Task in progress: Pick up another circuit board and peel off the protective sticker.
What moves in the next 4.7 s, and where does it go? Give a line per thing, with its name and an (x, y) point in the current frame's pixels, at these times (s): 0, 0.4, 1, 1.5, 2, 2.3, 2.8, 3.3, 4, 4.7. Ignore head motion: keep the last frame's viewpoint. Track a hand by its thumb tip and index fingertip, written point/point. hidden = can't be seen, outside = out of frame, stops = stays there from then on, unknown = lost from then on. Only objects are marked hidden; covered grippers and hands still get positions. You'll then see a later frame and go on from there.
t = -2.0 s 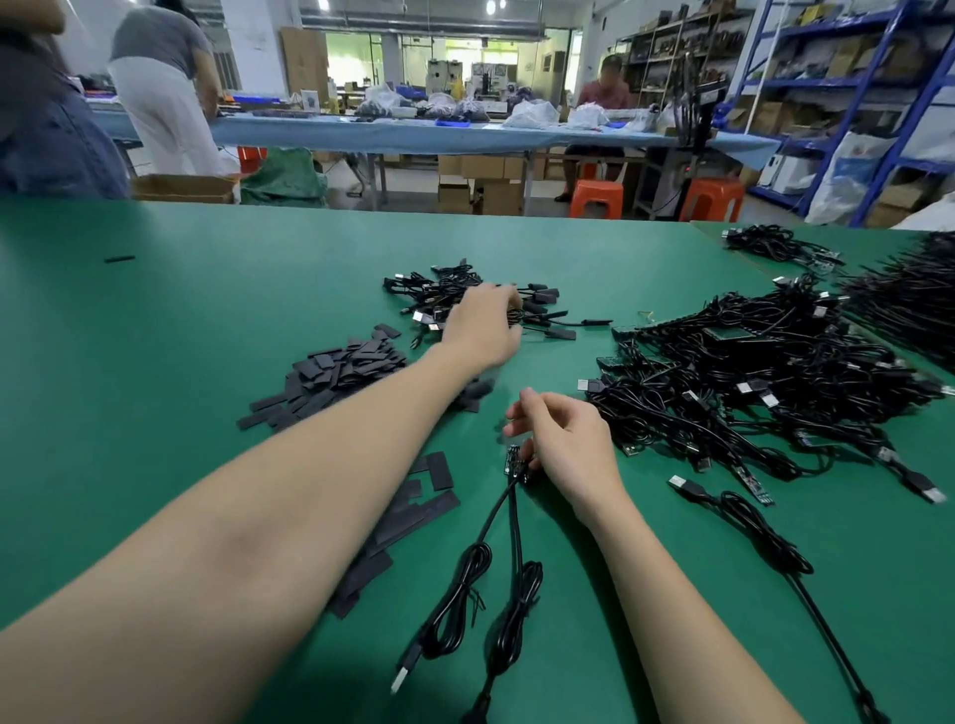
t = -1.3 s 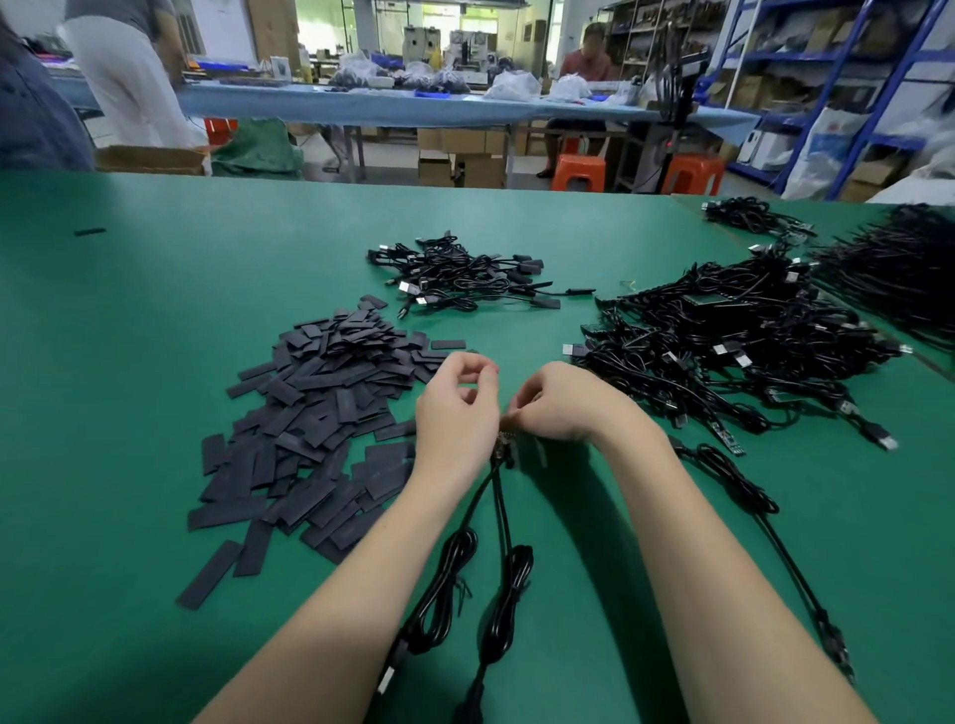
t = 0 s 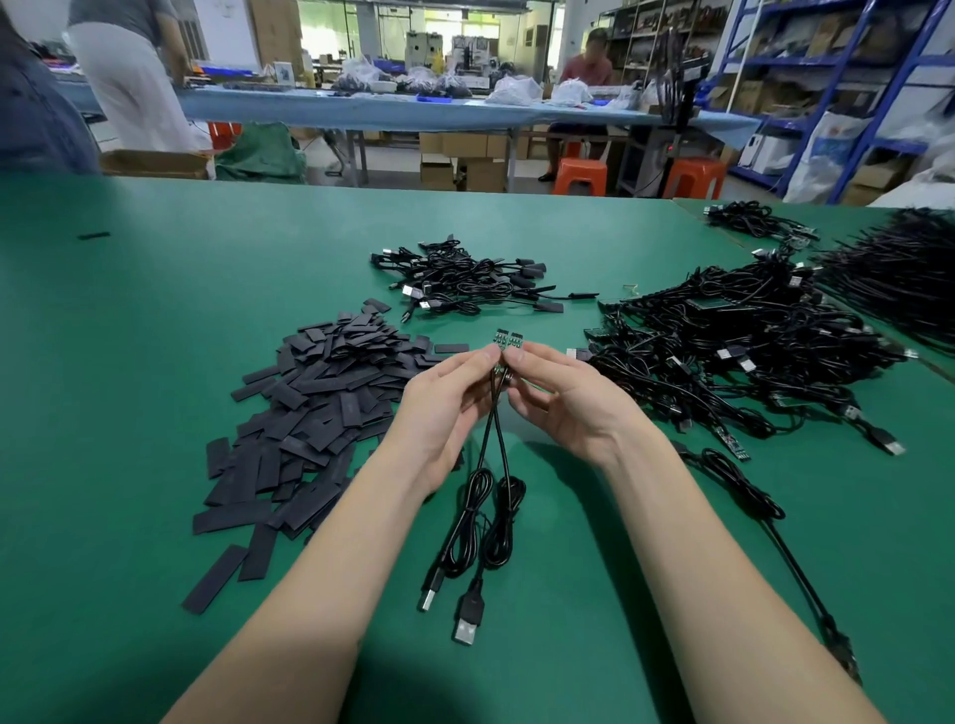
black coiled USB cable with small circuit board: (472, 500) (471, 510) (487, 492) (468, 526) (466, 520) (465, 517) (463, 511) (475, 501) (473, 500) (466, 500)
flat black heat-shrink sleeve: hidden hidden hidden hidden hidden hidden (551, 337) (538, 342) (556, 332) (564, 354)
left hand: (494, 354)/(506, 349) (501, 360)/(515, 360) (521, 367)/(516, 366) (540, 399)/(541, 392) unknown
right hand: (503, 355)/(506, 347) (506, 363)/(509, 357) (535, 356)/(531, 347) (535, 337)/(534, 334) unknown

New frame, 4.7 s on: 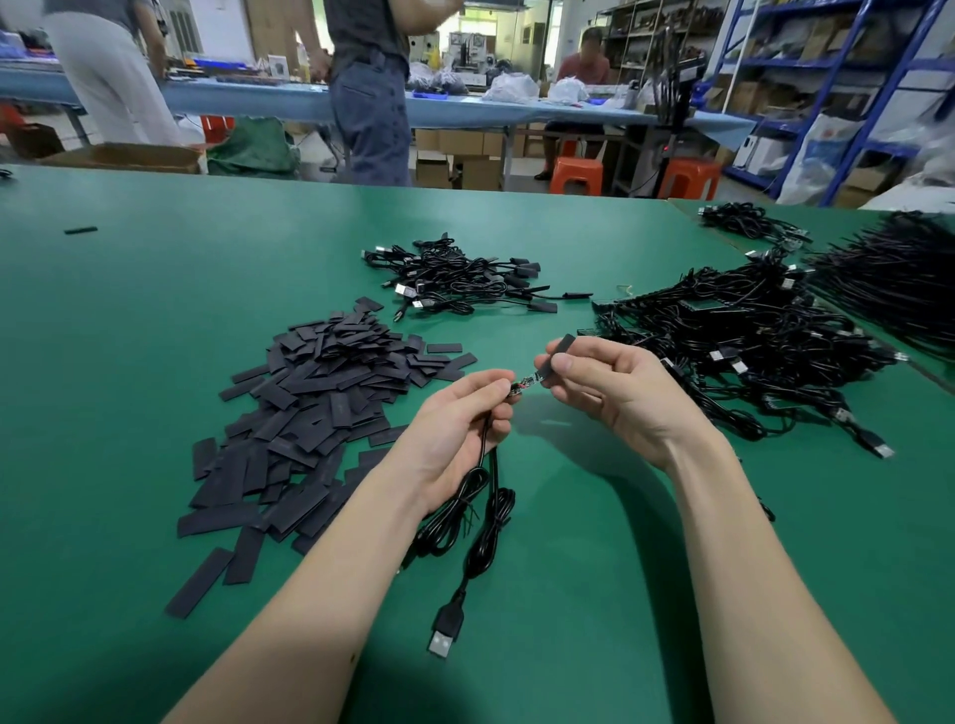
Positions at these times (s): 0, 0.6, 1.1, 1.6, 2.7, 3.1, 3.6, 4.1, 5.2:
black coiled USB cable with small circuit board: (455, 505) (454, 501) (453, 501) (453, 501) (459, 503) (462, 505) (459, 501) (459, 500) (489, 393)
flat black heat-shrink sleeve: (557, 355) (556, 363) (535, 356) (551, 358) (541, 369) (534, 368) (525, 362) (527, 363) (583, 355)
left hand: (508, 388)/(517, 381) (505, 386)/(507, 387) (500, 381)/(504, 379) (520, 398)/(515, 392) (521, 399)/(512, 396) (518, 396)/(510, 401) (511, 391)/(502, 395) (512, 392)/(503, 397) (515, 382)/(528, 374)
right hand: (559, 363)/(547, 351) (557, 373)/(550, 358) (533, 368)/(528, 352) (546, 365)/(540, 354) (541, 371)/(531, 352) (535, 370)/(527, 350) (519, 362)/(521, 334) (523, 360)/(523, 338) (589, 312)/(565, 328)

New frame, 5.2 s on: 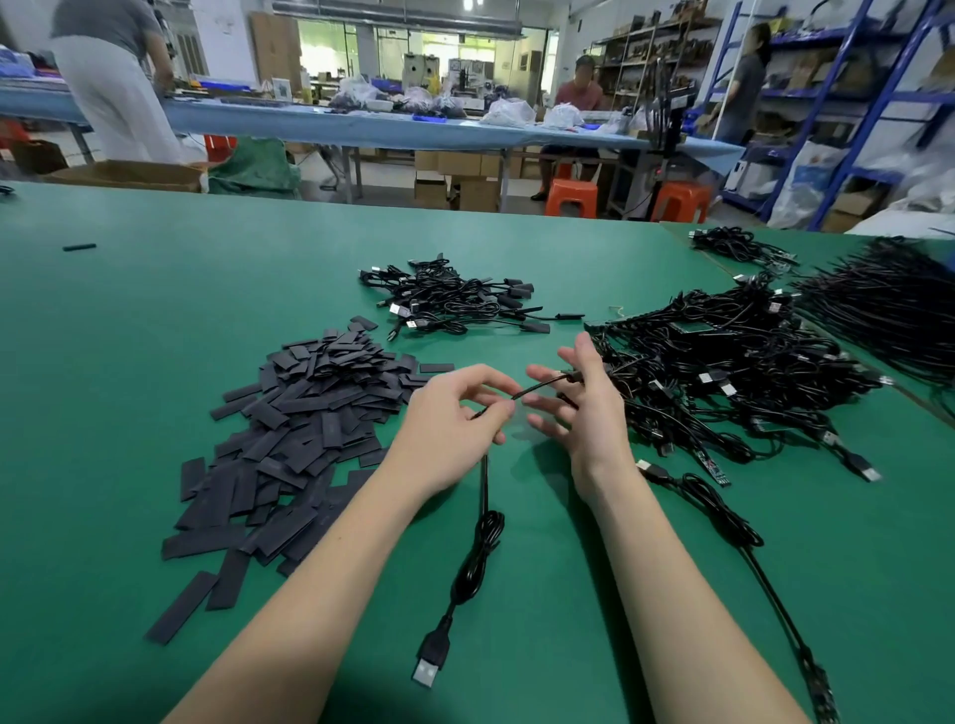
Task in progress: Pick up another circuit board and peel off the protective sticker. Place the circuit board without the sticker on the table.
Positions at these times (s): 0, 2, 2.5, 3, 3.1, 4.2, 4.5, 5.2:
black coiled USB cable with small circuit board: (482, 543) (479, 567) (480, 559) (481, 551) (478, 550) (470, 532) stops
flat black heat-shrink sleeve: hidden (398, 471) (393, 465) (460, 346) (503, 341) (552, 347) (547, 356) (542, 366)
left hand: (506, 403)/(518, 395) (504, 443)/(499, 440) unknown
right hand: (579, 335)/(556, 350) (456, 379)/(450, 387) (401, 480)/(404, 435) (460, 360)/(465, 357) (494, 357)/(506, 349) (535, 358)/(538, 345) (535, 365)/(537, 355) (533, 374)/(532, 365)

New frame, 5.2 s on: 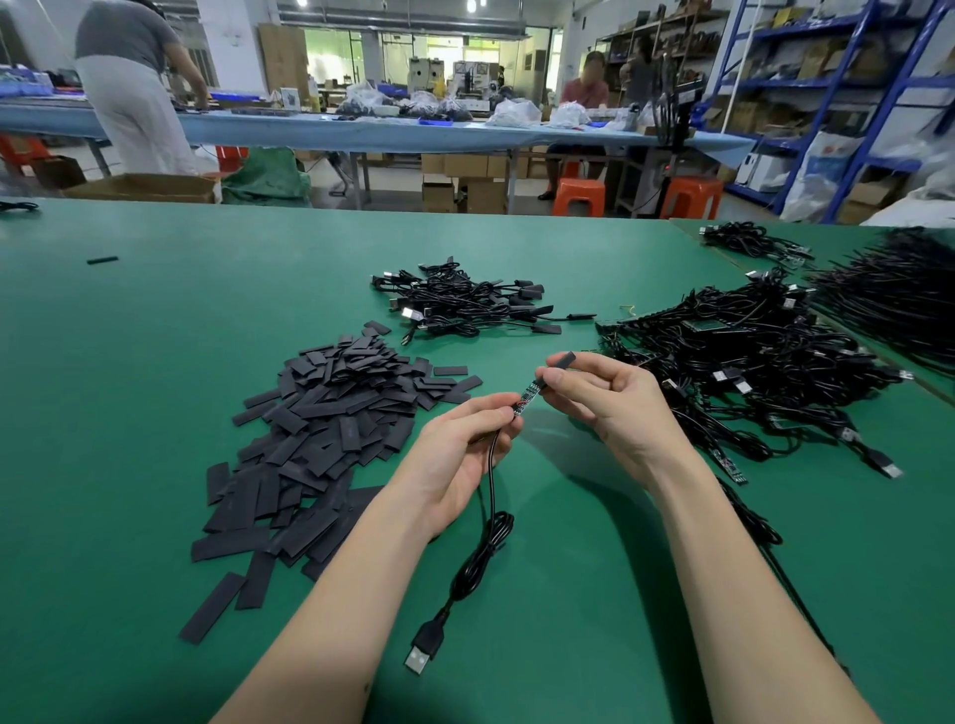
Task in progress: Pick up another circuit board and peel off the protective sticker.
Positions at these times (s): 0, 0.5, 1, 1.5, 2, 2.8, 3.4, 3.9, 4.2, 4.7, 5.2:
black coiled USB cable with small circuit board: (489, 540) (485, 542) (483, 543) (485, 547) (484, 543) (474, 524) (478, 541) (483, 549) (478, 538) (488, 559) (485, 549)
flat black heat-shrink sleeve: (557, 369) (562, 386) (562, 387) (558, 379) (559, 376) (547, 382) (543, 395) (534, 411) (543, 407) (544, 417) (537, 410)
left hand: (513, 417)/(525, 405) (520, 424)/(524, 398) (521, 423)/(518, 407) (519, 423)/(518, 409) (521, 418)/(516, 404) (522, 412)/(522, 401) (529, 425)/(508, 412) (530, 436)/(505, 432) (527, 434)/(515, 434) (533, 446)/(519, 452) (530, 438)/(509, 433)
right hand: (548, 376)/(546, 367) (563, 392)/(553, 379) (555, 399)/(550, 383) (548, 393)/(544, 377) (552, 390)/(551, 368) (541, 386)/(538, 379) (536, 404)/(530, 399) (525, 422)/(524, 419) (539, 410)/(533, 411) (538, 425)/(531, 424) (527, 423)/(523, 406)

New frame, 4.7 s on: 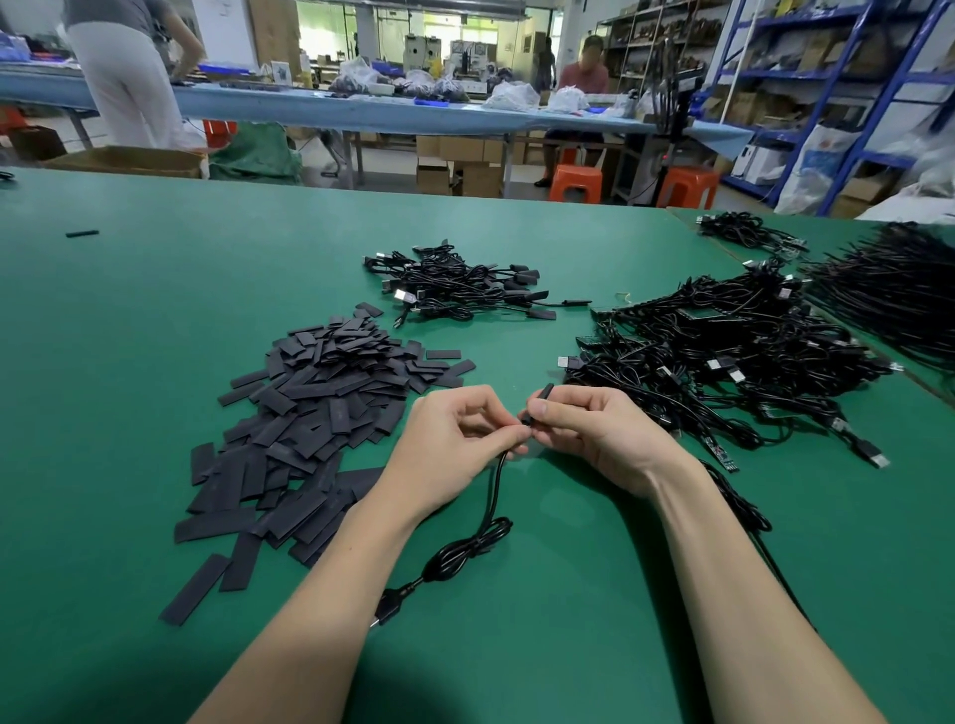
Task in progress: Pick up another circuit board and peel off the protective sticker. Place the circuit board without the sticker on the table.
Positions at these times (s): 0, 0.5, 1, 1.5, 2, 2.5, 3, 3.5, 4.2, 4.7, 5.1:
black coiled USB cable with small circuit board: (477, 543) (475, 534) (477, 529) (478, 531) (477, 524) (480, 529) (496, 479) (501, 400) hidden hidden hidden
flat black heat-shrink sleeve: (537, 402) (530, 394) (518, 390) (518, 395) (512, 383) (514, 388) (557, 366) (591, 367) hidden hidden hidden
left hand: (526, 431)/(511, 437) (523, 423)/(501, 418) (520, 413)/(491, 411) (515, 416)/(490, 415) (514, 410)/(490, 409) (512, 415)/(490, 411) (535, 412)/(510, 412) (492, 403)/(520, 401) (528, 355)/(528, 344) (539, 392)/(525, 410) (541, 392)/(528, 411)
right hand: (531, 410)/(524, 409) (520, 408)/(516, 391) (515, 381)/(516, 362) (516, 382)/(518, 366) (508, 380)/(520, 354) (508, 380)/(512, 360) (564, 345)/(575, 331) (619, 357)/(581, 358) (588, 365)/(570, 366) (628, 353)/(614, 344) (581, 379)/(595, 352)

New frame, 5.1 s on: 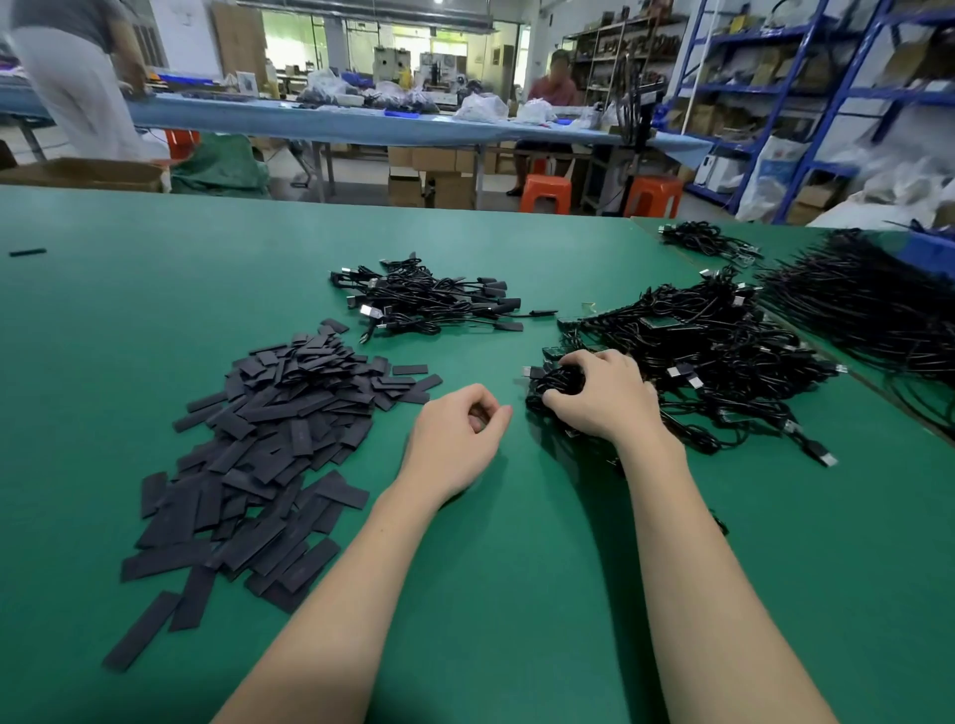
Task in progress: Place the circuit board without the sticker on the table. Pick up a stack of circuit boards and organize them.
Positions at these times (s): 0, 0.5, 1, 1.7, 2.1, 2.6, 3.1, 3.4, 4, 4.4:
panel of green circuit boards with attached black USB cables: (575, 397) (603, 377) (610, 375) (590, 396) (597, 388) (597, 391) (600, 384) (592, 388) stops
left hand: (507, 406)/(495, 425) (505, 408)/(494, 427) (508, 408)/(498, 423) (516, 417)/(512, 420) (515, 415)/(512, 418) (530, 349)/(531, 352) (564, 323)/(563, 329) (583, 342)/(586, 334) (573, 341)/(574, 330) (556, 369)/(560, 356)
right hand: (547, 390)/(560, 363) (625, 318)/(617, 316) (653, 295)/(643, 287) (614, 393)/(608, 351) (618, 346)/(630, 346) (660, 355)/(621, 341) (627, 359)/(618, 350) (610, 360)/(601, 335) (625, 361)/(635, 333) (645, 350)/(642, 343)

